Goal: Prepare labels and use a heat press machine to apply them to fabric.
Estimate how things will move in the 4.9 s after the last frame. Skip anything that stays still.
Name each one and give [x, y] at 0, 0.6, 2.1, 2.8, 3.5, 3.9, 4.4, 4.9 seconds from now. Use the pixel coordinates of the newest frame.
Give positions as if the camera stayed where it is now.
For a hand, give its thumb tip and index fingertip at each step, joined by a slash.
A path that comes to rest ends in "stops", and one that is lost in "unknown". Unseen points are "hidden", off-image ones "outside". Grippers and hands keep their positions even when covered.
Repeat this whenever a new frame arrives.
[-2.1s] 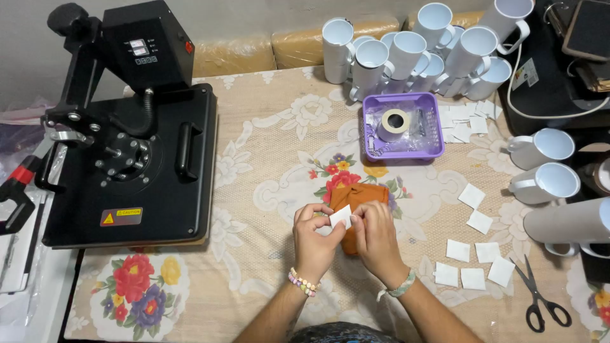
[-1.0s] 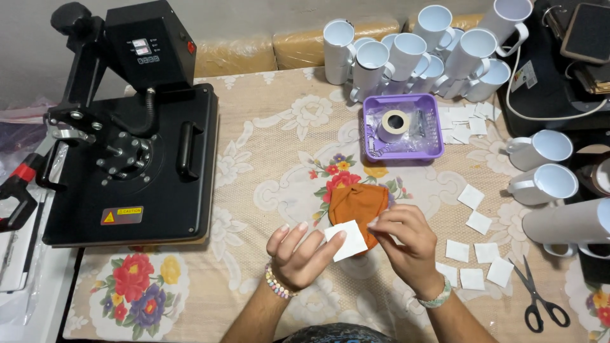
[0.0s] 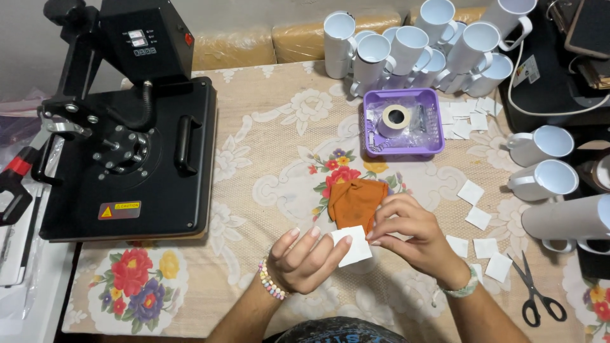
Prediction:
white square paper wrapper: [351, 245] [356, 253] [352, 254] [347, 249] [349, 254] [347, 252] [344, 256] [342, 251]
left hand: [345, 252]/[349, 239] [350, 253]/[354, 245] [348, 250]/[349, 244] [339, 243]/[345, 240] [339, 249]/[345, 246] [337, 249]/[342, 244] [338, 253]/[338, 247] [336, 261]/[341, 248]
right hand: [372, 241]/[369, 239] [378, 252]/[367, 254] [369, 255]/[365, 252] [358, 249]/[359, 249] [365, 254]/[362, 254] [360, 250]/[364, 255] [363, 260]/[351, 250] [354, 259]/[346, 243]

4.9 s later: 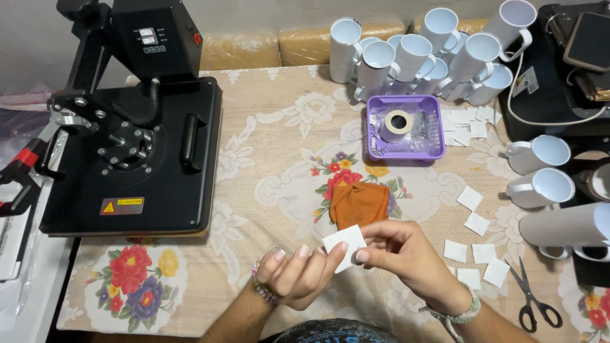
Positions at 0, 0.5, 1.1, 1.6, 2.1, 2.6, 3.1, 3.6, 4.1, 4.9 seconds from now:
white square paper wrapper: [345, 248] [350, 237] [359, 253] [366, 229] [361, 230] [360, 227] [357, 225] [360, 225] [360, 223] [360, 220]
left hand: [340, 256]/[345, 244] [344, 266]/[330, 227] [333, 249]/[347, 257] [347, 244]/[344, 235] [341, 233]/[343, 228] [340, 228]/[341, 223] [344, 226]/[341, 223] [339, 227]/[339, 229] [335, 226]/[338, 231] [342, 232]/[341, 205]
right hand: [356, 256]/[348, 240] [357, 247]/[374, 236] [362, 243]/[352, 254] [366, 230]/[368, 235] [359, 235]/[361, 244] [358, 232]/[363, 244] [354, 232]/[363, 246] [359, 229]/[364, 238] [363, 224]/[354, 220] [358, 222]/[360, 213]

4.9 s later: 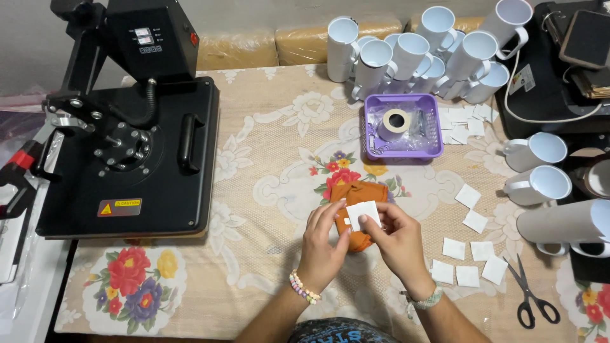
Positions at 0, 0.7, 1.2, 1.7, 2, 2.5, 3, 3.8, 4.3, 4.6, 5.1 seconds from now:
white square paper wrapper: [363, 216] [338, 232] [337, 235] [349, 228] [370, 222] [383, 230] stops
small green printed tag: hidden hidden hidden [307, 224] [307, 224] [309, 225] [312, 229] [318, 233] [318, 233] [322, 231] [307, 223]
left hand: [346, 228]/[344, 201] [324, 232]/[326, 230] [326, 241]/[327, 233] [306, 255]/[303, 249] [306, 245]/[298, 235] [313, 237]/[305, 219] [312, 239]/[307, 224] [287, 242]/[288, 227] [303, 244]/[302, 231] [321, 242]/[316, 234] [290, 228]/[287, 217]
right hand: [362, 218]/[364, 209] [334, 241]/[341, 220] [334, 246]/[341, 222] [347, 241]/[353, 217] [367, 233]/[378, 212] [377, 240]/[391, 220] [378, 238]/[391, 219] [384, 237]/[397, 218] stops

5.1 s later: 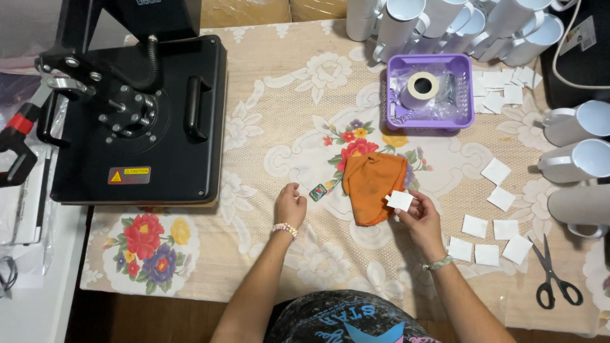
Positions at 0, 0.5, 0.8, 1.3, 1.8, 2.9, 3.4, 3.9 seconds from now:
white square paper wrapper: [399, 200] [390, 199] [389, 203] [392, 203] [384, 201] [398, 202] [491, 168] [517, 171]
small green printed tag: [317, 192] [317, 192] [317, 192] [323, 194] [368, 204] [389, 201] [479, 165] [506, 168]
left hand: [300, 197]/[297, 186] [297, 213]/[298, 203] [314, 208]/[307, 195] [318, 198]/[318, 192] [364, 206]/[362, 201] [387, 201]/[380, 198] [342, 208]/[341, 202] [321, 210]/[322, 205]
right hand: [396, 211]/[412, 191] [388, 210]/[402, 189] [388, 213]/[400, 192] [394, 209]/[401, 196] [388, 206]/[394, 196] [393, 205]/[400, 195] [485, 167]/[496, 167] [512, 169]/[523, 168]

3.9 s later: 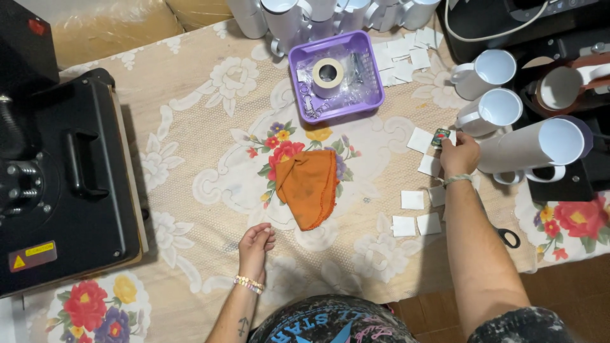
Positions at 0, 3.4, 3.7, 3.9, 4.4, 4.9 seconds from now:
left hand: [268, 232]/[269, 225] outside outside outside outside outside

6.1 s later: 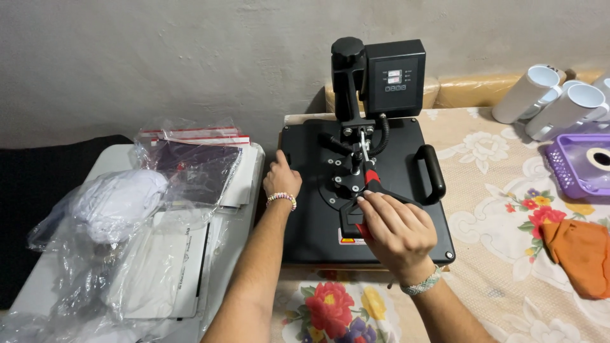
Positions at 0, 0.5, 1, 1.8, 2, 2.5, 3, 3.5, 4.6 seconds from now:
right hand: [357, 222]/[361, 202] [367, 206]/[357, 201] [365, 208]/[356, 201] [365, 206]/[356, 203] [364, 205]/[357, 203] [365, 206]/[355, 201] [362, 202]/[354, 201] [356, 215]/[357, 205] [370, 208]/[358, 195]

